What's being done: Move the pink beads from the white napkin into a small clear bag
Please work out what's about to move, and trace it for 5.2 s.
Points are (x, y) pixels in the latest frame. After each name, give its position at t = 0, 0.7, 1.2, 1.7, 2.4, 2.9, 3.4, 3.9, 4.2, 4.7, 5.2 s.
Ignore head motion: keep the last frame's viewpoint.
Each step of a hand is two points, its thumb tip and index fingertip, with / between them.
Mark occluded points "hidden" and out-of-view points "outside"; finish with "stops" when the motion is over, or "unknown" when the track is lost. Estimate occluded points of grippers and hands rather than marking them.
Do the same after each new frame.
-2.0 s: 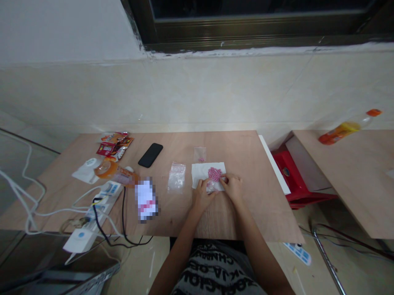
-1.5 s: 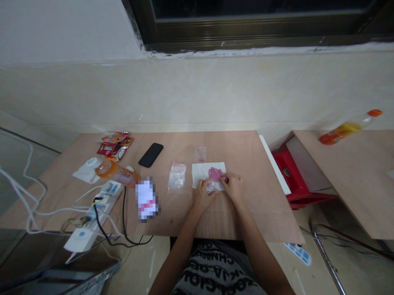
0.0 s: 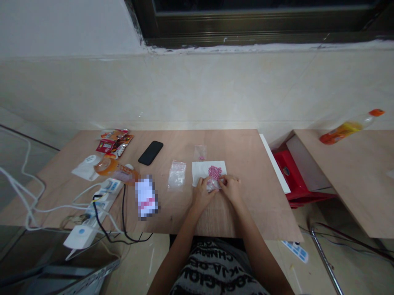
small clear zip bag: (212, 184) (212, 184) (211, 185) (211, 185) (211, 185) (212, 184) (212, 185) (212, 185) (211, 185) (210, 185) (213, 194)
left hand: (217, 190)/(211, 178) (217, 190)/(211, 178) (214, 189)/(211, 178) (217, 190)/(211, 178) (214, 189)/(211, 178) (217, 190)/(211, 178) (217, 190)/(211, 178) (217, 190)/(211, 178) (216, 190)/(211, 178) (212, 191)/(209, 180) (206, 185)/(207, 187)

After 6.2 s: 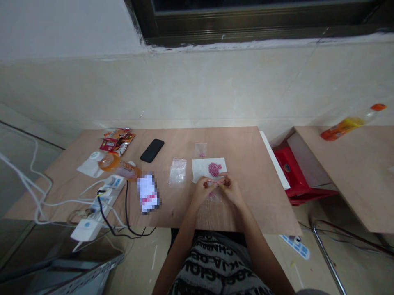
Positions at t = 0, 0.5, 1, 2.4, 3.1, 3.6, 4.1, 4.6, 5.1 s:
small clear zip bag: (214, 190) (215, 190) (202, 163) (201, 151) stops
small clear zip bag: (178, 170) (178, 170) (178, 170) (179, 166) (182, 170) (206, 177) stops
small clear scoop: (222, 175) (223, 176) (226, 175) (224, 176) (224, 176) (223, 176) (221, 166) stops
left hand: (216, 183)/(214, 183) (212, 182)/(212, 183) (197, 157)/(197, 160) (182, 169)/(171, 164) (188, 173)/(178, 165) (210, 180)/(206, 169) stops
right hand: (217, 182)/(218, 175) (219, 181)/(219, 180) (226, 177)/(225, 176) (223, 177)/(222, 179) (224, 177)/(221, 179) (223, 177)/(221, 179) (224, 167)/(222, 167) stops

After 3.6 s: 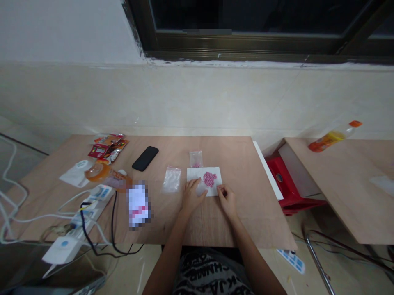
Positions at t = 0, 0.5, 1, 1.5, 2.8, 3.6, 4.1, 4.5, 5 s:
small clear scoop: (219, 187) (216, 176) (216, 176) (216, 176) (216, 176) (216, 177) (207, 184) (207, 184) (215, 174)
right hand: (218, 188)/(216, 189) (219, 177)/(217, 176) (218, 178)/(216, 177) (218, 177)/(217, 178) (216, 178)/(216, 178) (217, 177)/(217, 179) (207, 183)/(206, 185) (206, 185)/(206, 187) (217, 176)/(216, 174)

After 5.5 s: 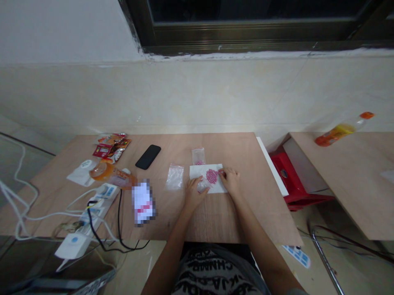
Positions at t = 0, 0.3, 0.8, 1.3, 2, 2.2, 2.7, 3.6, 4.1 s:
small clear scoop: (219, 170) (219, 170) (211, 177) (211, 178) (214, 182) (216, 181) (213, 181) (220, 179) (218, 178)
left hand: (207, 188)/(203, 177) (207, 188)/(203, 177) (207, 188)/(203, 177) (207, 188)/(203, 177) (198, 182)/(200, 177) stops
right hand: (220, 172)/(219, 172) (220, 172)/(219, 172) (212, 179)/(211, 180) (212, 181)/(210, 180) (215, 183)/(216, 184) (216, 183)/(216, 184) (214, 181)/(214, 183) (221, 180)/(220, 179) (219, 180)/(217, 179)

